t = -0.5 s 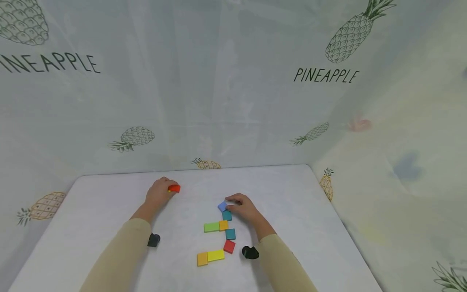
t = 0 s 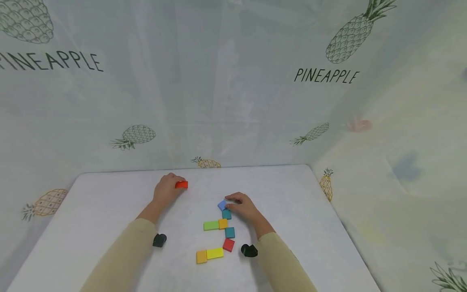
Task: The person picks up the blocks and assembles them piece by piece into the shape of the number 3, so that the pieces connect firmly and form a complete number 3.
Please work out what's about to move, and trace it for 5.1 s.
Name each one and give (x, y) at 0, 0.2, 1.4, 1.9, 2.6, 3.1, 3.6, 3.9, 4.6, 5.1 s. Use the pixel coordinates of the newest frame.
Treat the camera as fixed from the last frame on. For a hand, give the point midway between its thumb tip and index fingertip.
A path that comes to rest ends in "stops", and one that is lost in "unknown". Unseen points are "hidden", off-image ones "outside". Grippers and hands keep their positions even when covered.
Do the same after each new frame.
red rectangular block: (182, 185) (187, 188) (211, 201) stops
left hand: (182, 187) (188, 191) (212, 205) (213, 206) (211, 204) (193, 200) (176, 199) (169, 196) (163, 196) (167, 197)

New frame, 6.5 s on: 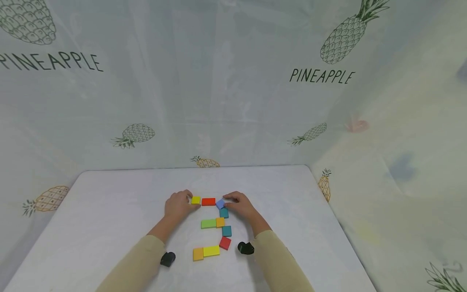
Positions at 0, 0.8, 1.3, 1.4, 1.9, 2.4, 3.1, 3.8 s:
left hand: (194, 205) (194, 205) (192, 204) (192, 204) (193, 203) (193, 203) (191, 205) (197, 214)

